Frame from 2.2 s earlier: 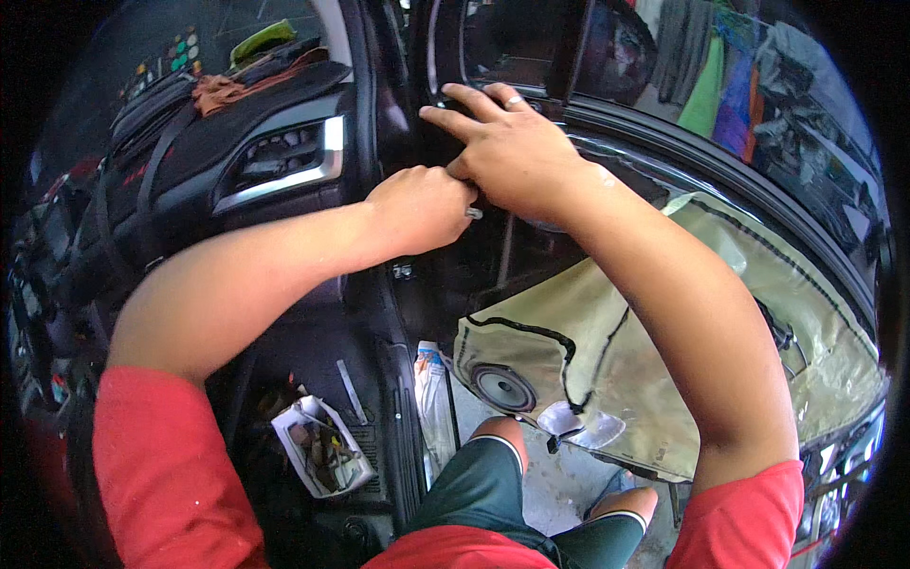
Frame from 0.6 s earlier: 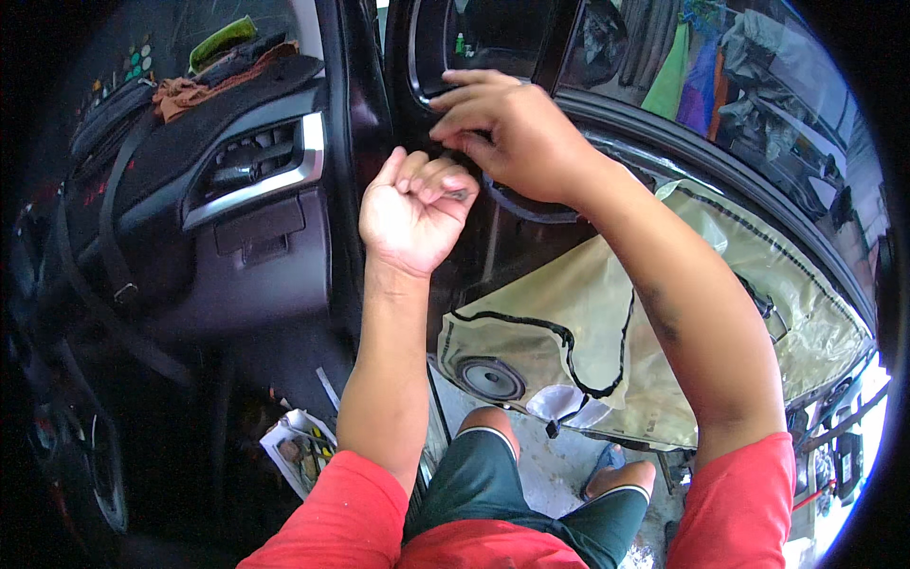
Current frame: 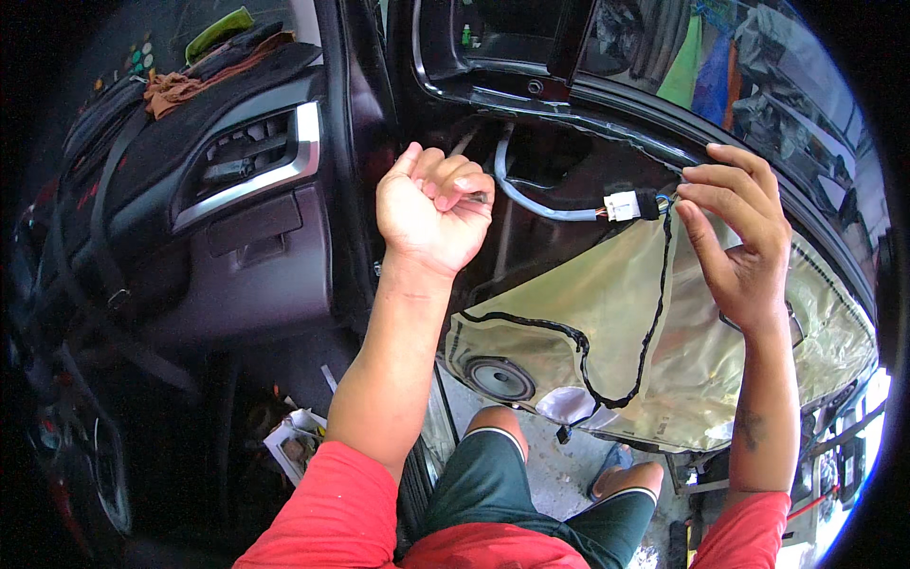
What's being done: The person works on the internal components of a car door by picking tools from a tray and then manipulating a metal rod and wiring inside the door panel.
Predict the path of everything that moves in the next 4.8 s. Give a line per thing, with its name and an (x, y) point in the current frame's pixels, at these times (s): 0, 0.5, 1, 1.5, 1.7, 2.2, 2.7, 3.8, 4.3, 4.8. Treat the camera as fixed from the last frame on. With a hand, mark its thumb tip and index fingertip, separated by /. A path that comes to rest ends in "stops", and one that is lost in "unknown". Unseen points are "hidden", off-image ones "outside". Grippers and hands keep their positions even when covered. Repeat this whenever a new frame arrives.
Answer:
metal T-handle socket wrench: (455, 154) (453, 157) (449, 201) (549, 415) (519, 429) (463, 452) (479, 444) (525, 425) (530, 398) (490, 343)
small silver nut: hidden hidden hidden (385, 421) (385, 421) (415, 407) (454, 412) hidden hidden hidden
left hand: (419, 144)/(411, 189) (420, 146)/(408, 189) (397, 206)/(418, 273) (475, 468)/(487, 444) (389, 409)/(386, 400) (414, 413)/(417, 406) (443, 423)/(451, 408) (491, 418)/(498, 405) (511, 385)/(509, 365) (487, 245)/(489, 225)
right hand: (690, 205)/(692, 190) (697, 213)/(698, 195) (704, 271)/(697, 253) (547, 415)/(530, 422) (499, 450)/(492, 454) (470, 461)/(465, 450) (485, 456)/(482, 438) (535, 446)/(528, 425) (535, 421)/(534, 398) (479, 361)/(478, 332)

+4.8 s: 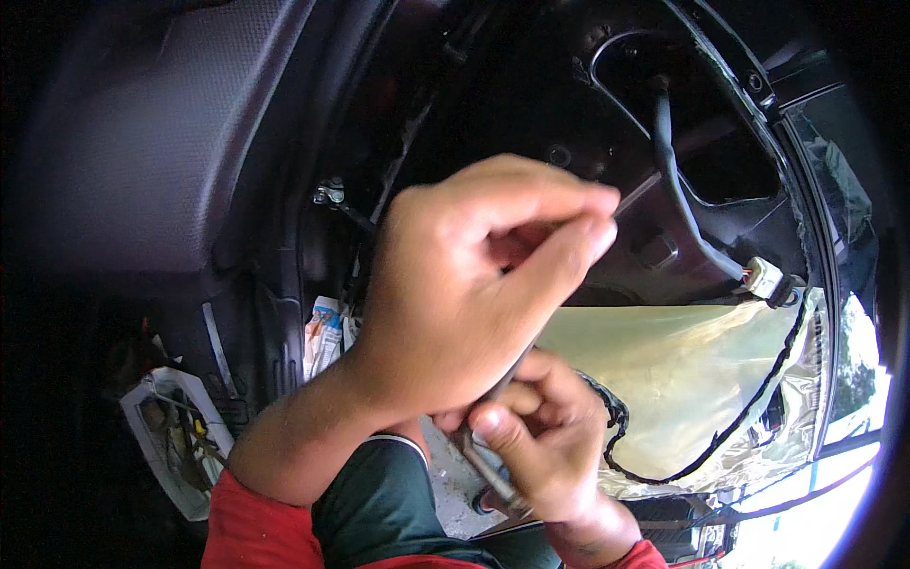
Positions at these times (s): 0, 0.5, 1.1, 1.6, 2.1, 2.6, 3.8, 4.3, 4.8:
metal T-handle socket wrench: (500, 387) (608, 225) (624, 136) (631, 114) (639, 97) (634, 86) (581, 51) (550, 50) (581, 59)
left hand: (587, 235)/(599, 202) (641, 107)/(656, 90) (561, 175)/(573, 112) (594, 157)/(598, 90) (499, 223)/(436, 127) (611, 69)/(600, 114) (608, 55)/(569, 81) outside/(526, 141) (563, 103)/(622, 17)
right hand: (479, 415)/(477, 359) (587, 261)/(556, 220) (647, 133)/(597, 116) (668, 102)/(621, 85) (670, 84)/(631, 75) (645, 59)/(599, 59) (601, 29)/(565, 23) (575, 22)/(544, 15) (567, 20)/(553, 27)

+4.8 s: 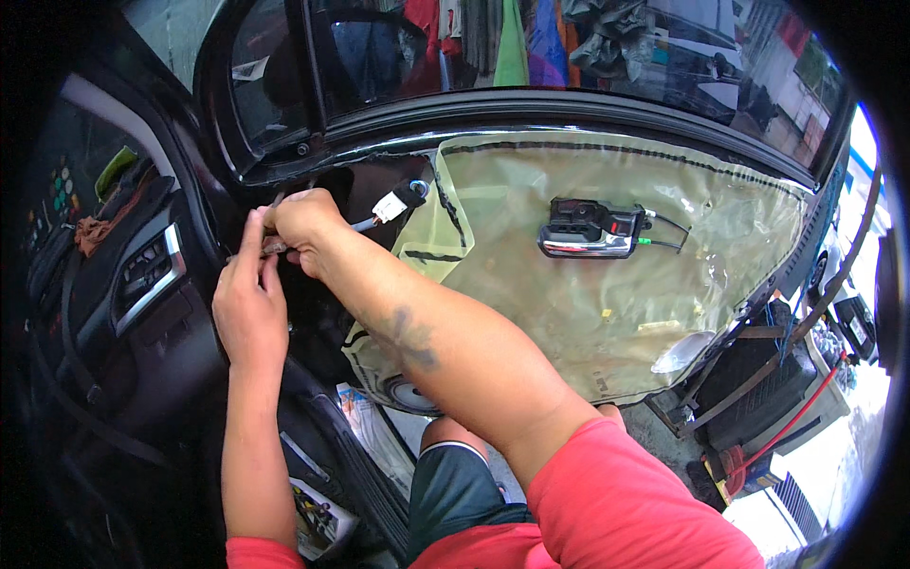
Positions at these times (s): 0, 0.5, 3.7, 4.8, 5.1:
left hand: (270, 259)/(250, 219) (223, 249)/(269, 263) (284, 225)/(284, 234) (260, 203)/(307, 242) (275, 242)/(264, 228)
right hand: (262, 210)/(261, 219) (266, 207)/(260, 213) (282, 174)/(269, 187) (285, 178)/(279, 189) (267, 183)/(262, 199)

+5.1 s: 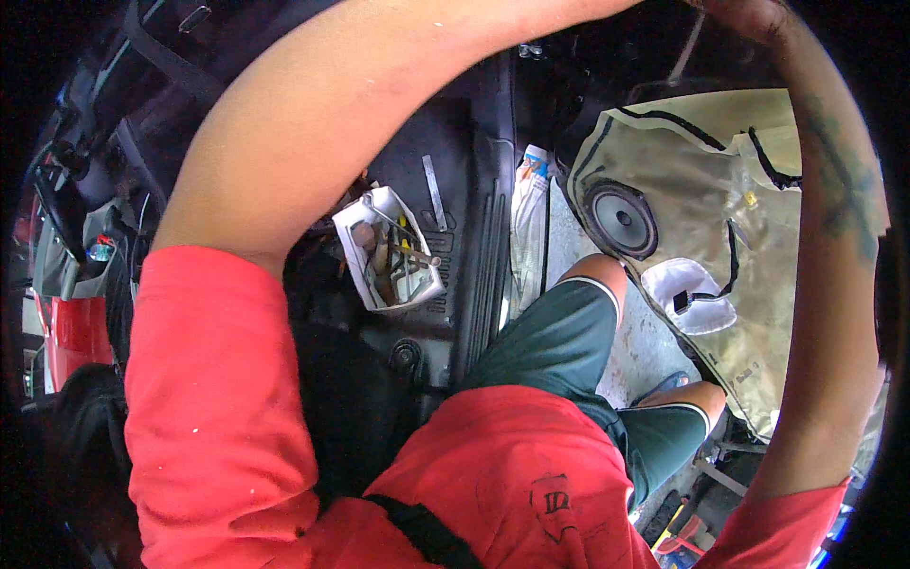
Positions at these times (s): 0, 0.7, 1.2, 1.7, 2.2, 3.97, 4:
metal T-handle socket wrench: hidden hidden outside outside outside (638, 41) (614, 14)

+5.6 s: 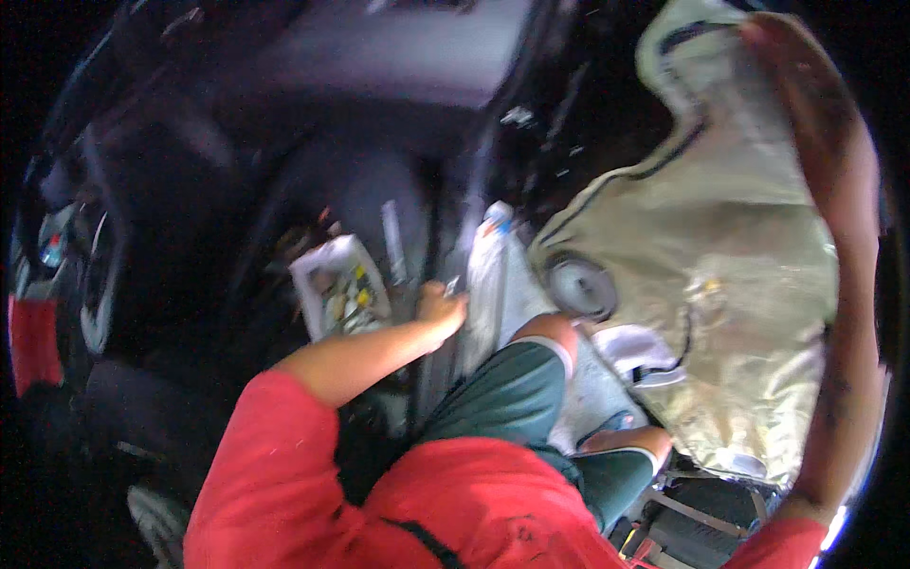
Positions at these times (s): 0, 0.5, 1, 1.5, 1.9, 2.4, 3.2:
translucent yellowish plastic door liner: hidden (755, 262) (744, 266) (727, 285) (718, 274) stops
left hand: (464, 296)/(443, 290) (620, 192)/(610, 158) outside (718, 182)/(750, 112) (668, 185)/(675, 106) (679, 191)/(678, 106) (524, 266)/(543, 242)

